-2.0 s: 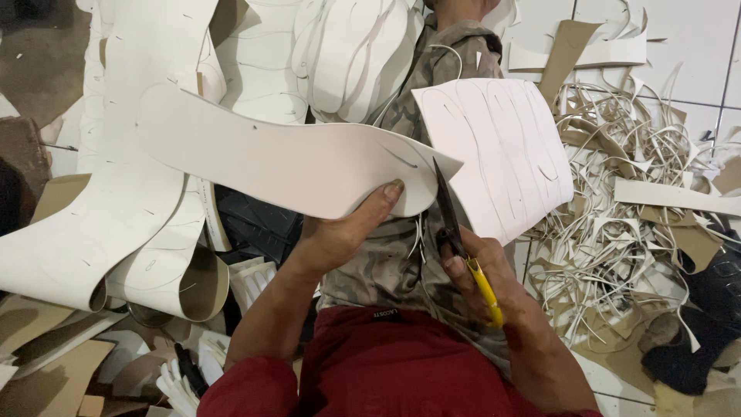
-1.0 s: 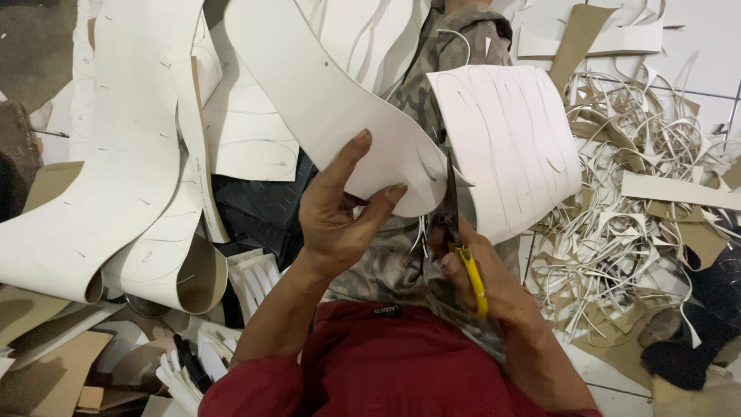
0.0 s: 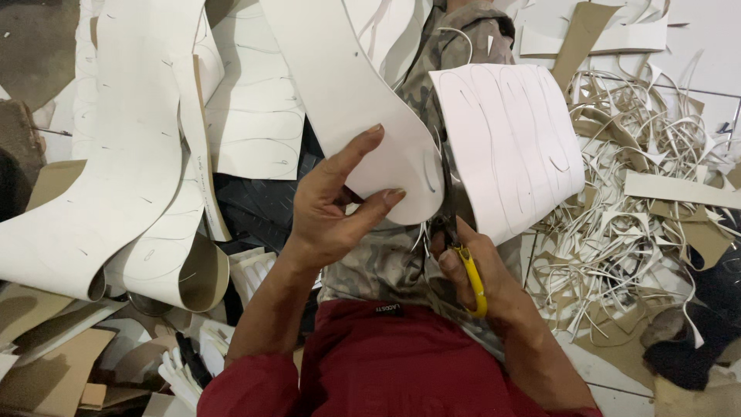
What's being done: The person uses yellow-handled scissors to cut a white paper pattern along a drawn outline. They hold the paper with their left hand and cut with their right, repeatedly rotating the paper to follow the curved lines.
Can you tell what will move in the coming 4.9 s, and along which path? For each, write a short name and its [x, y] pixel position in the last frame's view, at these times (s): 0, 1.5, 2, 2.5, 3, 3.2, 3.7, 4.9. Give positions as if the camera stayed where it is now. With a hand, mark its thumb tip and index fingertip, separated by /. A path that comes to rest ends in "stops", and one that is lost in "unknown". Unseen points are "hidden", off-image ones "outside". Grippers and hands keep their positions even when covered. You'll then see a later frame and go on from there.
yellow-handled scissors: [453, 234] [486, 226] [468, 284] [468, 260] [465, 263] [469, 250] [464, 257] [466, 308]
white insole cutout: [353, 98] [354, 50] stops
white sheet with traced outlines: [508, 145] [508, 145] [485, 112] [484, 122] [480, 124] [479, 131] [477, 134] [472, 162]
left hand: [396, 194]/[374, 137] [451, 204]/[466, 189] [445, 146]/[442, 101] [444, 170]/[436, 114] [439, 177]/[430, 121] [446, 192]/[438, 137] [434, 187]/[431, 145] [421, 191]/[420, 153]
right hand: [442, 254]/[436, 251] [491, 234]/[461, 255] [474, 307]/[452, 311] [474, 276]/[447, 287] [464, 279]/[461, 303] [472, 268]/[447, 275] [459, 265]/[458, 291] [453, 250]/[444, 263]

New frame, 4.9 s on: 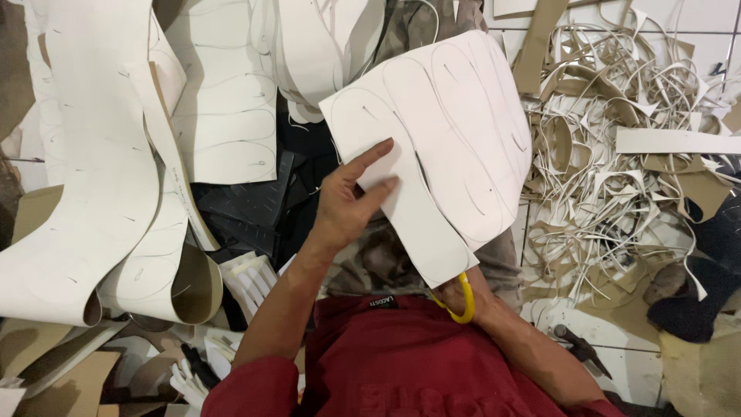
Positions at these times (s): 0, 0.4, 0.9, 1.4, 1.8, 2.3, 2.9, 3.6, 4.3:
yellow-handled scissors: [459, 294] [442, 241] [446, 224] [446, 219] [440, 202] [431, 179] [421, 206] [440, 253] [451, 256]
white sheet with traced outlines: [440, 148] [438, 148] [438, 149] [437, 149] [441, 148] [464, 125] [468, 146] stops
white insole cutout: hidden hidden hidden hidden hidden [390, 209] [360, 179] [343, 120] [369, 127]
left hand: [394, 183]/[389, 143] [376, 165]/[375, 116] [391, 183]/[374, 127] [387, 181]/[367, 121] [393, 194]/[375, 129] [385, 205]/[378, 140] [353, 183]/[351, 159] [387, 199]/[368, 143] [407, 210]/[391, 147]
right hand: [439, 236]/[433, 250] [449, 227]/[439, 231] [454, 219]/[439, 213] [451, 227]/[436, 234] [440, 204]/[424, 213] [422, 183]/[413, 206] [391, 230]/[390, 232] [428, 264]/[410, 232] [426, 251]/[419, 249]

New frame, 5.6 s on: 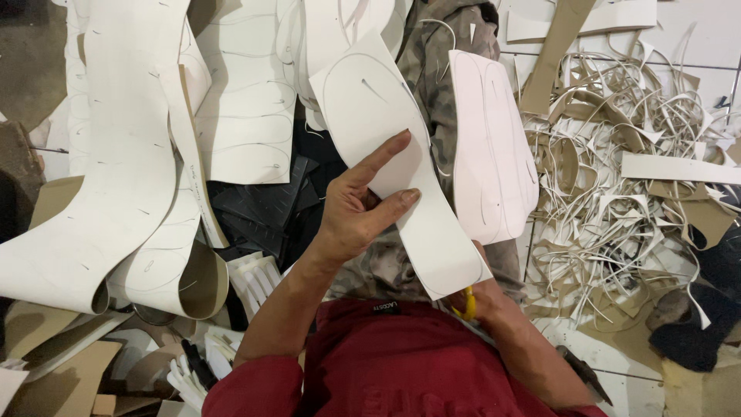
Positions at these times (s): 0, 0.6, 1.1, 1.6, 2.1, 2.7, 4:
yellow-handled scissors: [467, 301] [466, 306] [451, 234] stops
white insole cutout: [401, 171] [403, 183] [402, 219] [407, 210] [398, 211] [400, 233] [362, 244]
left hand: [415, 197]/[405, 141] [403, 186]/[411, 154] [404, 207]/[392, 153] [406, 207]/[392, 156] [396, 209]/[385, 157] [410, 223]/[408, 173] [385, 237]/[401, 195]
right hand: [430, 253]/[412, 242] [436, 243]/[415, 242] [443, 244]/[419, 213] [444, 242]/[427, 222] [453, 246]/[444, 259] [451, 244]/[429, 240] [453, 257]/[449, 265]

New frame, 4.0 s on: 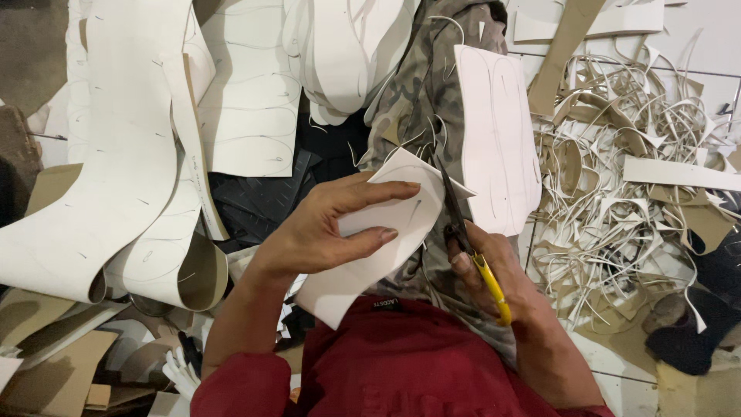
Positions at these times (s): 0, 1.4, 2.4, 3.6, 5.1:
white insole cutout: [373, 237] [342, 176] [339, 173] [343, 115] [366, 112]
left hand: [396, 231]/[414, 189] [428, 206]/[415, 165] [423, 202]/[418, 164] [416, 196]/[383, 149] [401, 210]/[390, 151]
right hand: [459, 254]/[455, 263] [458, 245]/[434, 237] [461, 244]/[442, 258] [448, 252]/[430, 210] [448, 241]/[453, 253]

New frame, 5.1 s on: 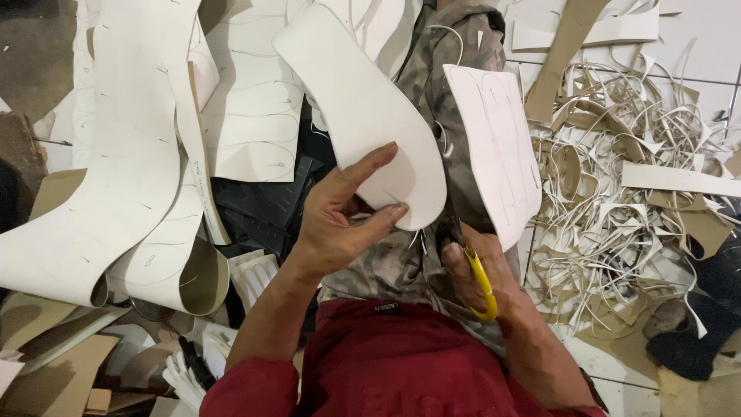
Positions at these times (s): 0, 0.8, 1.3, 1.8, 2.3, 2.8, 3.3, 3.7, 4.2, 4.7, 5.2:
yellow-handled scissors: [456, 233] [444, 251] [438, 257] [445, 234] [447, 234] [448, 230] [450, 230] [452, 233] [453, 240] [429, 240] [422, 223]
white insole cutout: [366, 118] [376, 172] [368, 192] [403, 243] [407, 239] [401, 242] [384, 252] [367, 253] [340, 250] [301, 117] [325, 159]
left hand: [401, 213]/[389, 155] [391, 189]/[378, 136] [372, 179]/[365, 139] [410, 216]/[415, 183] [412, 215]/[416, 180] [408, 223]/[413, 186] [397, 221]/[408, 185] [387, 224]/[402, 190] [368, 221]/[386, 191] [249, 152]/[231, 128] [369, 183]/[352, 150]
right hand: [447, 244]/[452, 257] [418, 259]/[415, 255] [422, 270]/[421, 278] [439, 250]/[416, 214] [442, 250]/[423, 226] [446, 248]/[439, 255] [449, 249]/[446, 260] [452, 254]/[453, 262] [451, 255]/[466, 265] [426, 256]/[417, 261] [424, 236]/[406, 245]

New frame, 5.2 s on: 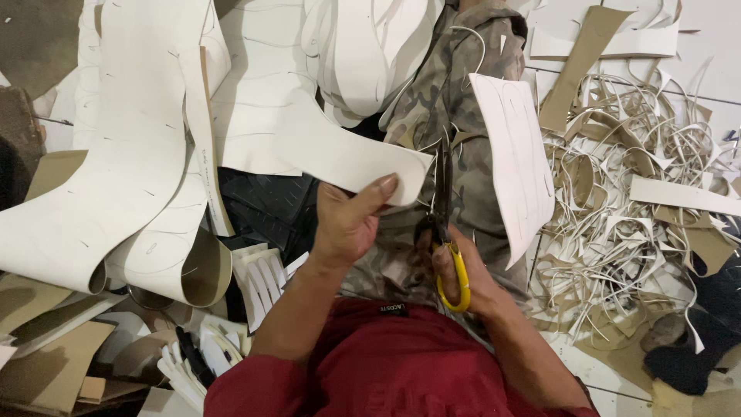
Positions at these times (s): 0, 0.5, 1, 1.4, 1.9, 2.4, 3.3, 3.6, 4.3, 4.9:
yellow-handled scissors: [440, 227] [449, 225] [456, 229] [454, 229] [453, 235] [454, 241] [452, 246] [437, 245] [430, 241] [420, 292]
white insole cutout: [347, 156] [339, 166] [339, 160] [329, 151] [327, 137] [330, 135] [337, 134] [332, 107] [365, 39] [365, 39]
left hand: [391, 184]/[375, 149] [431, 192]/[413, 165] [432, 193]/[419, 165] [422, 199]/[407, 166] [406, 201]/[401, 166] [397, 212]/[397, 181] [393, 223]/[397, 186] [377, 209]/[382, 179] [338, 102]/[293, 76] [400, 184]/[385, 151]
right hand: [442, 240]/[422, 248] [443, 241]/[428, 212] [451, 239]/[437, 245] [449, 245]/[447, 253] [448, 249]/[454, 256] [452, 257]/[460, 265] [449, 256]/[455, 268] [433, 261]/[428, 253] [427, 261]/[440, 270] [405, 307]/[423, 307]

